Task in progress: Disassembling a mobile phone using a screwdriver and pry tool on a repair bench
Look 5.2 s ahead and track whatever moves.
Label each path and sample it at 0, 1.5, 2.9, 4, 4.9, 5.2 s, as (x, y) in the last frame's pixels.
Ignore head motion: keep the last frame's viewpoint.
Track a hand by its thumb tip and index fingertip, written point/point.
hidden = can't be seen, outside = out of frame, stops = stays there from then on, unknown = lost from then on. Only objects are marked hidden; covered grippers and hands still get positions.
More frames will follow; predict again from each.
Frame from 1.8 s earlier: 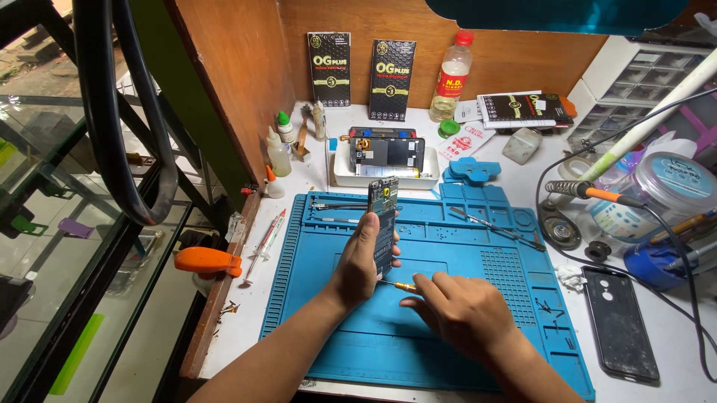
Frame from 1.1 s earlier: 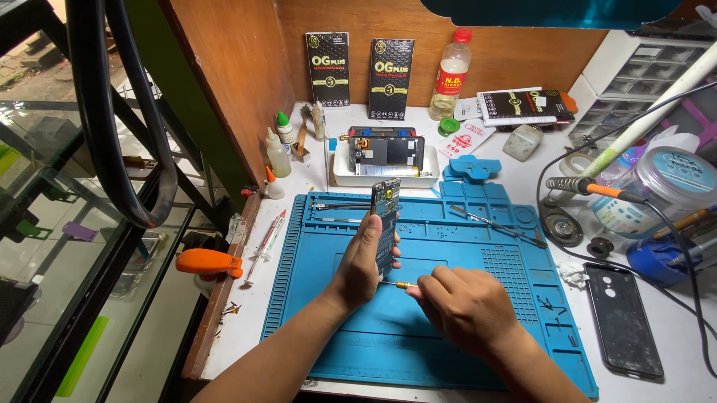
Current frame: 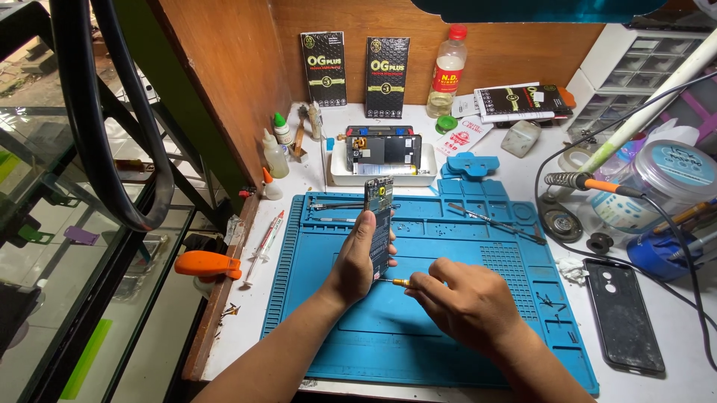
opened smartphone with exposed battery: (380, 227) (384, 231) (419, 277) stops
gold precision screwdriver: (407, 284) (410, 278) (458, 269) (479, 296) (534, 296) (537, 297)
left hand: (365, 216)/(396, 214) (368, 218)/(401, 217) (414, 249)/(406, 236) (408, 289)/(410, 278) (426, 317)/(421, 314) (412, 310)/(414, 313)
right hand: (409, 285)/(421, 283) (419, 278)/(417, 275) (437, 269)/(438, 284) (499, 297)/(492, 285) (557, 289)/(541, 288) (560, 290)/(543, 288)

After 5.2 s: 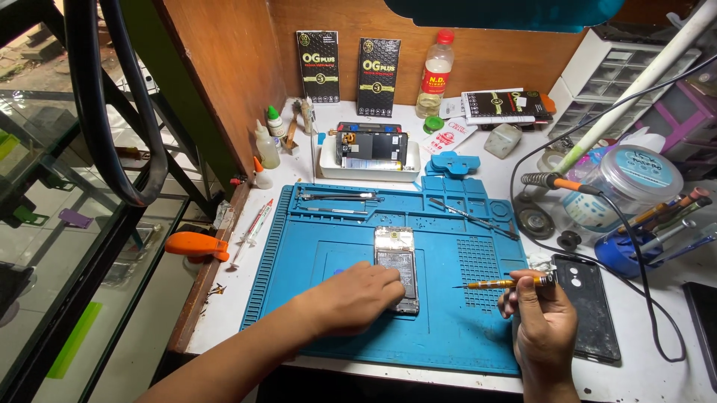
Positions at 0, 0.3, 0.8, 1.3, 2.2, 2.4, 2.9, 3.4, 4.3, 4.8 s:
gold precision screwdriver: (502, 283) (503, 282) (501, 282) (496, 305) (461, 290) stops
left hand: (390, 295)/(392, 298) (406, 245)/(411, 248) (436, 216)/(437, 220) (414, 235)/(415, 226) (382, 325)/(379, 301) (381, 323)/(379, 301) (380, 322)/(378, 307) (377, 319)/(373, 314) (377, 317)/(372, 319) (377, 308)/(367, 317)
right hand: (525, 279)/(511, 277) (526, 279)/(510, 277) (519, 282)/(505, 279) (518, 273)/(498, 286) (419, 323)/(422, 298) (418, 322)/(418, 300) (420, 324)/(425, 308) (411, 326)/(418, 311) (414, 323)/(417, 316) (409, 326)/(414, 308)

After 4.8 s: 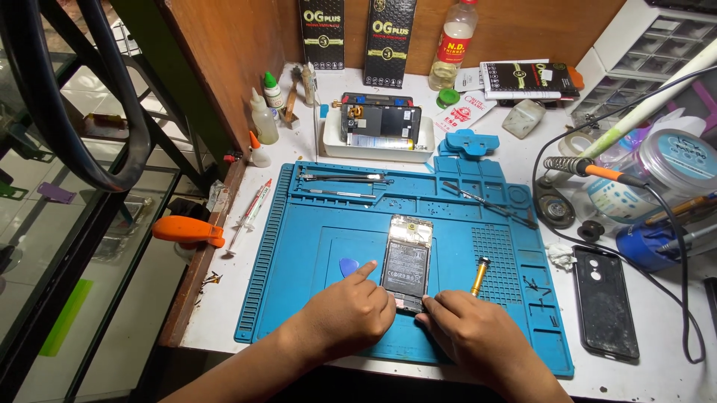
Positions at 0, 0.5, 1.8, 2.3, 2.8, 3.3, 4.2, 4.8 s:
opened smartphone with exposed battery: (406, 264) (405, 262) (404, 261) (404, 261) (403, 264) (394, 299) stops
left hand: (387, 301)/(376, 309) (386, 306)/(380, 309) (387, 303)/(378, 307) (386, 315)/(384, 306) (389, 322)/(384, 309) (385, 360)/(375, 345) (377, 349)/(384, 331) (376, 359)/(360, 335)
right hand: (421, 319)/(426, 301) (416, 318)/(421, 301) (414, 317)/(421, 303) (415, 315)/(422, 301) (425, 322)/(432, 304) (427, 347)/(431, 331) (407, 344)/(408, 333) (409, 351)/(409, 333)

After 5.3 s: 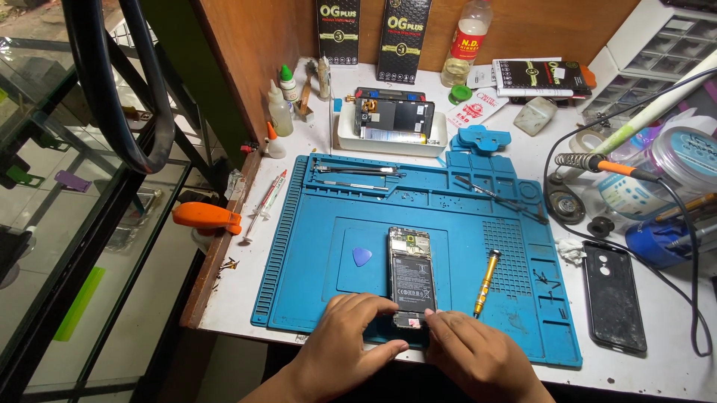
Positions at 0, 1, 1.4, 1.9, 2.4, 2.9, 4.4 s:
opened smartphone with exposed battery: (412, 276) (436, 271) (439, 270) (438, 268) (441, 267) (446, 268) (449, 267)
left hand: (402, 344)/(396, 306) (437, 333)/(443, 297) (439, 326)/(448, 300) (441, 326)/(447, 296) (434, 326)/(445, 299) (440, 327)/(451, 300) (440, 326)/(453, 303)
right hand: (432, 340)/(429, 314) (442, 337)/(441, 310) (444, 331)/(444, 302) (442, 329)/(445, 309) (440, 328)/(440, 308) (460, 320)/(446, 311) (470, 314)/(450, 312)

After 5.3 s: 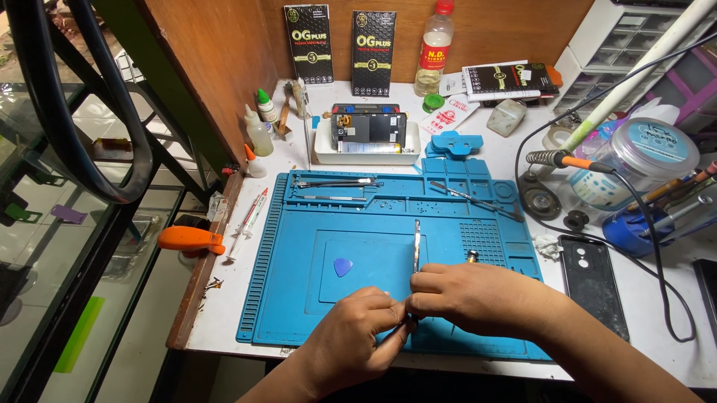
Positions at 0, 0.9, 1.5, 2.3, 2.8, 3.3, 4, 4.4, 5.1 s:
opened smartphone with exposed battery: (416, 265) (401, 279) (401, 282) (401, 281) (399, 280) (399, 280) (400, 279) (400, 278) (401, 273)
left hand: (410, 326)/(412, 329) (384, 326)/(386, 307) (395, 331)/(383, 334) (395, 330)/(387, 320) (396, 329)/(387, 321) (400, 330)/(388, 322) (385, 323)/(385, 327) (412, 332)/(394, 325) (416, 317)/(399, 320)
right hand: (435, 307)/(421, 315) (418, 331)/(421, 312) (429, 330)/(429, 317) (423, 330)/(426, 319) (424, 326)/(426, 317) (424, 328)/(425, 316) (426, 326)/(432, 323) (420, 322)/(426, 317) (431, 326)/(433, 309)

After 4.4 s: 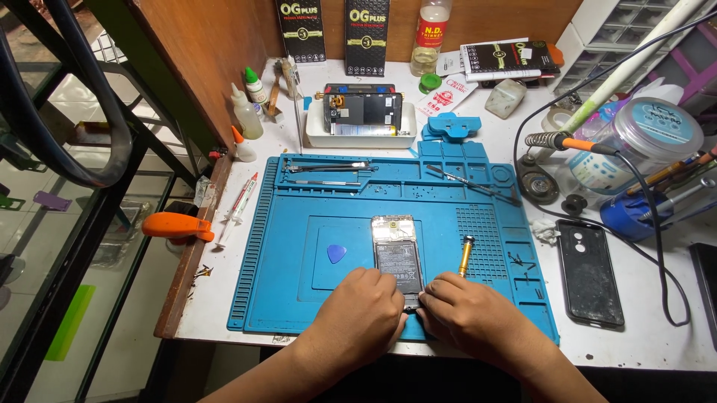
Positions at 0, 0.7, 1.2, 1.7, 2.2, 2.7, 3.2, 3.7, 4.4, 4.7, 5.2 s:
opened smartphone with exposed battery: (397, 263) (398, 258) (391, 256) (387, 254) (370, 249) (362, 246) (369, 250) (372, 254) (375, 255) (387, 245) (394, 240)
left hand: (408, 317)/(390, 310) (412, 302)/(395, 305) (411, 302)/(391, 308) (407, 301)/(388, 306) (384, 304)/(381, 276) (368, 302)/(371, 273) (379, 300)/(379, 287) (388, 302)/(375, 305) (391, 307)/(385, 296) (399, 306)/(387, 288) (388, 305)/(386, 282)
right hand: (417, 308)/(423, 302) (428, 311)/(430, 294) (424, 303)/(421, 294) (421, 304)/(417, 287) (395, 310)/(390, 288) (382, 307)/(376, 274) (388, 251)/(366, 269) (380, 262)/(380, 291) (383, 263)/(382, 289) (395, 257)/(388, 278) (398, 255)/(381, 271)

